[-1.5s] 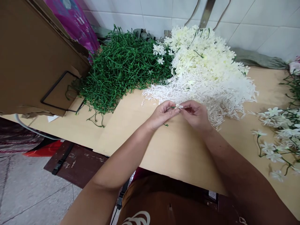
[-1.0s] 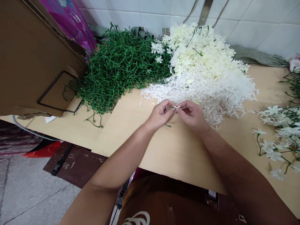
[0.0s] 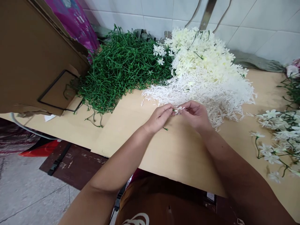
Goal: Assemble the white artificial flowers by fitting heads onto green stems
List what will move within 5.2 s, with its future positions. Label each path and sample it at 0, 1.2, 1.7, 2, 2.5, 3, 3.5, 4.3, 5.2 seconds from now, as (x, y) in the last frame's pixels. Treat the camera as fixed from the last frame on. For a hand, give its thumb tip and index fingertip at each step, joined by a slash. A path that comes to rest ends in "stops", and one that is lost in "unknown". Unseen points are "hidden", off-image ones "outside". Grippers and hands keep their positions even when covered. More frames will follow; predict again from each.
green forked stem: (165, 128) (164, 129) (161, 129) (161, 129) (163, 129) (165, 129) (169, 125) (173, 124) (167, 126)
white flower head: (179, 110) (178, 113) (176, 114) (176, 114) (177, 114) (177, 113) (180, 112) (178, 112) (188, 125)
left hand: (175, 109)/(174, 115) (178, 109)/(170, 118) (176, 111)/(168, 119) (177, 111)/(167, 119) (176, 111)/(169, 119) (178, 111)/(174, 120) (179, 109)/(175, 118) (178, 111)/(174, 119) (175, 105)/(169, 113)
right hand: (178, 111)/(182, 111) (177, 113)/(181, 114) (175, 115)/(179, 116) (175, 116)/(179, 117) (176, 115)/(180, 116) (176, 115)/(180, 115) (180, 113)/(183, 113) (174, 114)/(180, 115) (187, 96)/(185, 95)

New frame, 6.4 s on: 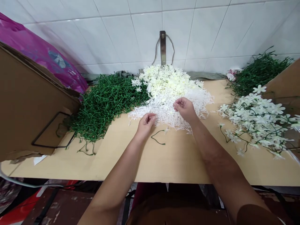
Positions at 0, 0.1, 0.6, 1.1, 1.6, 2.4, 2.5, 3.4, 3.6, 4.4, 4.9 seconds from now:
white flower head: hidden hidden hidden hidden (165, 108) (165, 114) (164, 114) (156, 111) (158, 111) (158, 111) (160, 109)
left hand: (157, 117)/(155, 117) (161, 115)/(159, 110) (159, 109)/(158, 109) (170, 116)/(172, 112) (164, 110)/(163, 110) (164, 114)/(164, 111) (162, 113)/(162, 111) (154, 111)/(155, 109) (158, 110)/(157, 109) stops
right hand: (172, 103)/(176, 105) (170, 105)/(174, 105) (168, 104)/(173, 105) (175, 105)/(177, 104) (169, 108)/(171, 107) (166, 115)/(168, 113) (166, 114)/(169, 113) (161, 112)/(165, 111) (162, 111)/(163, 110) (160, 113)/(161, 114) (161, 111)/(163, 112)

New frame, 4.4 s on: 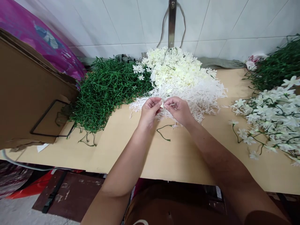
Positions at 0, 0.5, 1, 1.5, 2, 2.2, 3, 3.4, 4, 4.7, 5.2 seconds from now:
green forked stem: (157, 130) (157, 130) (157, 130) (157, 130) (157, 130) (157, 130) (156, 114) (156, 120) (149, 127) (152, 131) (153, 131)
white flower head: (174, 126) (174, 126) (174, 126) (174, 126) (174, 126) (174, 126) hidden hidden (161, 133) (161, 138) (162, 137)
white flower head: (162, 104) (165, 102) (164, 104) (165, 103) (166, 102) (171, 98) (165, 107) (162, 109) (159, 112) (162, 115) (161, 114)
left hand: (164, 103)/(160, 100) (165, 103)/(162, 101) (167, 104)/(163, 102) (166, 102)/(162, 104) (163, 103)/(161, 105) (165, 122)/(166, 116) (157, 107)/(155, 105) (158, 110)/(157, 115) (152, 109)/(150, 115) (162, 115)/(158, 121) (163, 114)/(158, 120)
right hand: (165, 106)/(166, 107) (166, 104)/(168, 105) (165, 105)/(168, 105) (163, 104)/(169, 102) (164, 104)/(169, 105) (168, 101)/(173, 102) (165, 109)/(168, 107) (164, 110)/(166, 109) (159, 115)/(162, 115) (163, 114)/(166, 114) (160, 118)/(165, 115)

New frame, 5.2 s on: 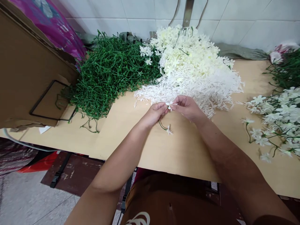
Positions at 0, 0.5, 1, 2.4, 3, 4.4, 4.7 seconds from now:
white flower head: (169, 130) (170, 129) (170, 130) (162, 133) (161, 135) hidden hidden
left hand: (173, 105)/(166, 112) (173, 105)/(166, 112) (174, 107)/(167, 112) (171, 107)/(167, 111) (172, 106)/(170, 112) (176, 107)/(173, 114) (176, 107)/(174, 115)

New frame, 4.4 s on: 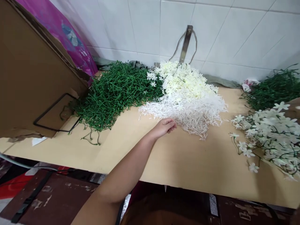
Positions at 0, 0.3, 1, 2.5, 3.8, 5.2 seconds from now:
left hand: (177, 122)/(174, 127) (177, 121)/(175, 128) (177, 123)/(176, 128) (162, 100)/(162, 97) (167, 105)/(166, 104) (166, 111)/(165, 109)

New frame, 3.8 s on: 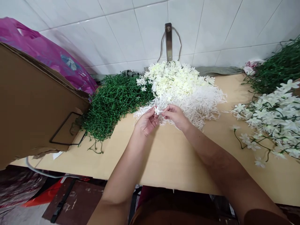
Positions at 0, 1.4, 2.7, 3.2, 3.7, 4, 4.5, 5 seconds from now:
white flower head: (157, 111) (158, 113) (157, 114) (158, 116) (158, 116) (157, 116) (157, 114) (161, 116)
left hand: (155, 108)/(154, 107) (155, 114)/(154, 112) (154, 113)/(153, 112) (158, 114)/(157, 113) (158, 115)/(157, 114) (156, 113)/(154, 112) (158, 113)/(156, 114) (138, 111)/(141, 108)
right hand: (160, 114)/(165, 114) (160, 116)/(165, 116) (157, 118)/(162, 120) (158, 117)/(162, 120) (157, 119)/(161, 120) (157, 117)/(162, 120) (156, 116)/(161, 113) (158, 114)/(162, 115)

